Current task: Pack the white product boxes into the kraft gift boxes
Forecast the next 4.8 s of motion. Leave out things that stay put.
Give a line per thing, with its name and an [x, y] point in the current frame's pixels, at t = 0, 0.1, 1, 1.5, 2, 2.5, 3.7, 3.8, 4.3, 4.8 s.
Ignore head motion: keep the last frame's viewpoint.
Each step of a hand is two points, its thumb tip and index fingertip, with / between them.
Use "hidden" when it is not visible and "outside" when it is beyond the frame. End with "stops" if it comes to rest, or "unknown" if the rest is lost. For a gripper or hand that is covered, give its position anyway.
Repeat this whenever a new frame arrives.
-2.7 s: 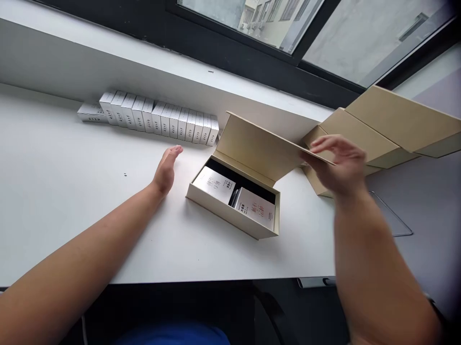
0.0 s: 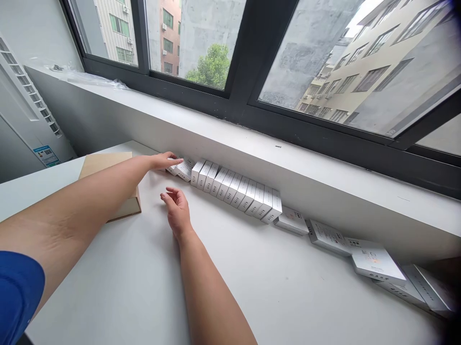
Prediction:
white product box: hidden hidden hidden [202, 226] [276, 300] [287, 301] [312, 331] stops
white product box: hidden hidden hidden [184, 247] [237, 293] [271, 337] stops
right hand: [163, 194]/[166, 190] [163, 194]/[166, 189] [159, 200]/[161, 196] [200, 242]/[216, 222] [263, 331]/[282, 274] [293, 337]/[297, 283] outside/[284, 297] outside/[277, 295] [270, 339]/[280, 292] [271, 339]/[278, 290]

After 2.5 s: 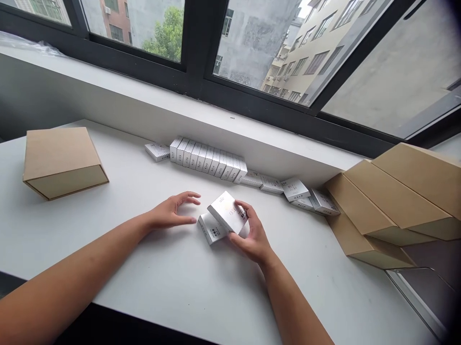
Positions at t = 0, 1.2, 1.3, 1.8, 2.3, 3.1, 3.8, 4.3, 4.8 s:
white product box: [228, 213] [236, 218] stops
white product box: [176, 149] [176, 149] [176, 149] [171, 149] [167, 147] [140, 140] [152, 143] [163, 139] [210, 188]
white product box: [157, 150] [157, 150] [157, 150] [157, 150] [157, 150] [157, 150] [160, 151] [172, 150] [210, 216]
left hand: [196, 221]/[200, 200] [176, 170]/[164, 154] [177, 161]/[171, 148] [169, 148]/[163, 149] [163, 152]/[158, 154] [142, 146]/[133, 147] [168, 146]/[153, 137] [167, 147]/[165, 144] [199, 186]/[221, 203]
right hand: [231, 230]/[235, 203] [215, 243]/[225, 210] [215, 242]/[222, 211] [220, 239]/[225, 210] [221, 239]/[224, 210] [222, 239]/[224, 211] [223, 239]/[225, 210] [222, 238]/[226, 209] [206, 259]/[274, 213]

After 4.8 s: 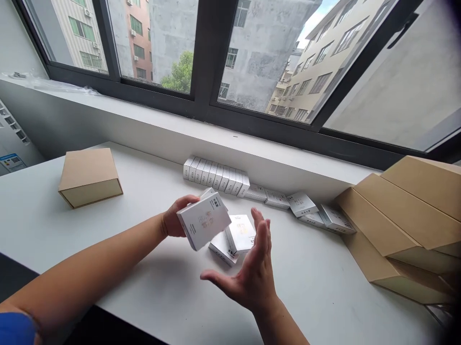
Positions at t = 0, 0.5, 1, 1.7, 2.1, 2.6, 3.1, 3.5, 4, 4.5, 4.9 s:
white product box: [241, 233] [241, 233] [241, 233] [238, 230] [247, 219] [226, 228] [228, 230] [233, 229] [253, 254] [242, 260] [244, 261]
white product box: [222, 248] [222, 248] [222, 248] [222, 248] [222, 248] [222, 248] [237, 243] [232, 243] [247, 267] [237, 274] [235, 274]
white product box: [210, 199] [209, 234] [209, 237] [160, 236] [168, 227] [187, 221] [187, 222] [187, 221] [181, 215] [176, 213] [176, 213]
white product box: [205, 221] [219, 248] [217, 250] [156, 250] [152, 246] [172, 239] [172, 240] [170, 240] [167, 232] [165, 227] [165, 227]
left hand: [199, 197]/[220, 214] [217, 241]/[231, 242] [220, 272]/[233, 226] [174, 227]/[175, 200] [159, 240]/[178, 207] [183, 236]/[197, 209] [185, 235]/[197, 209] [185, 235]/[195, 209] [182, 228]/[189, 202] [225, 287]/[235, 230] [232, 290]/[234, 231]
right hand: [202, 267]/[264, 222] [217, 260]/[245, 220] [198, 266]/[225, 223] [230, 240]/[247, 217] [235, 226]/[265, 205] [210, 247]/[236, 226] [244, 251]/[238, 231] [230, 238]/[245, 227] [261, 277]/[253, 236] [249, 286]/[242, 234] [247, 289]/[247, 255]

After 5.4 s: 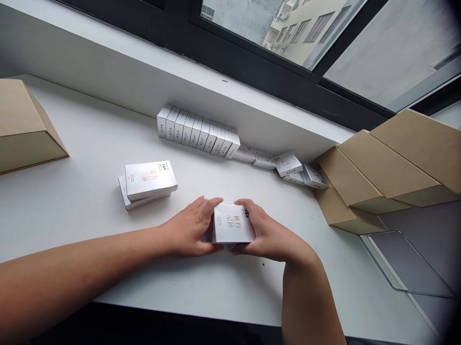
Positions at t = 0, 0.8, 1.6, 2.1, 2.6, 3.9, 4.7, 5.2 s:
white product box: [233, 223] [231, 224] [238, 226] [241, 223] [240, 223] [233, 219] [250, 227] [250, 214]
white product box: [226, 237] [224, 239] [218, 230] [214, 226] [216, 226] [218, 229] [228, 224] [228, 224]
left hand: [221, 250]/[226, 200] [226, 253]/[221, 192] [229, 254]/[227, 190] [219, 244]/[224, 196] [218, 243]/[225, 197] [228, 245]/[223, 194] [222, 268]/[229, 249] [220, 261]/[227, 250]
right hand: [233, 251]/[234, 208] [233, 259]/[231, 196] [243, 250]/[235, 214] [245, 247]/[240, 210] [244, 246]/[238, 210] [236, 243]/[233, 206] [264, 193]/[264, 190] [240, 216]/[258, 183]

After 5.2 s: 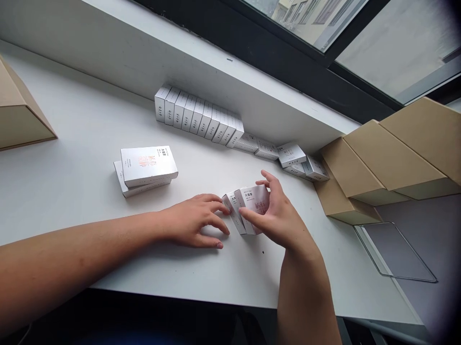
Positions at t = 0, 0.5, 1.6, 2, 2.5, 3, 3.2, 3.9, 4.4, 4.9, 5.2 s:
kraft gift box: [425, 139] [425, 139] [425, 139] [425, 139] outside outside outside [160, 209] [167, 207] [159, 209] hidden
white product box: [254, 203] [246, 203] [278, 199] [276, 202] stops
white product box: [233, 211] [232, 208] [265, 202] [260, 195] stops
white product box: [149, 164] [149, 164] [169, 180] [188, 186] [165, 172] [152, 153] [133, 146] [74, 129] stops
white product box: [135, 185] [135, 185] [161, 197] [180, 203] [154, 190] [138, 177] [121, 168] [72, 156] stops
left hand: [222, 249]/[228, 239] [220, 244]/[232, 223] [159, 197]/[177, 174] [184, 205]/[197, 179] [159, 193]/[164, 167] [150, 171]/[145, 150] [141, 161]/[125, 142] [181, 171]/[184, 155] [186, 182]/[180, 163] [176, 187]/[177, 168] [193, 174]/[188, 169]
right hand: [243, 206]/[262, 172] [236, 215]/[248, 176] [266, 206]/[288, 173] [328, 183]/[334, 172] outside unknown

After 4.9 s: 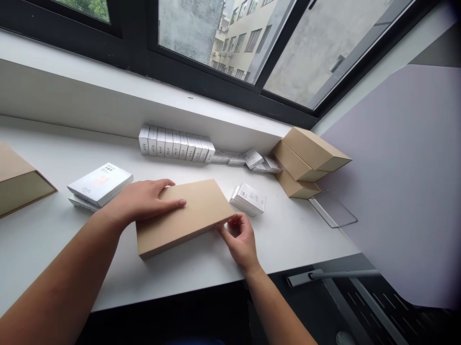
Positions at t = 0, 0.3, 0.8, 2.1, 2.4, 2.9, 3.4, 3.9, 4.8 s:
kraft gift box: [184, 217] [204, 234] [204, 243] [200, 229] [188, 235] [181, 241] [183, 242] [180, 244] [177, 245]
left hand: [180, 205]/[174, 191] [189, 193]/[182, 190] [181, 184]/[173, 197] [152, 186]/[166, 156] [149, 187]/[140, 172] [162, 168]/[153, 162] [160, 164]/[161, 156] [168, 171]/[160, 153] [179, 203]/[176, 185]
right hand: [219, 225]/[229, 219] [226, 231]/[221, 207] [230, 232]/[220, 210] [242, 224]/[237, 206] [231, 230]/[231, 206] [233, 231]/[229, 205] [240, 281]/[224, 212] [232, 274]/[225, 213] [223, 249]/[221, 219]

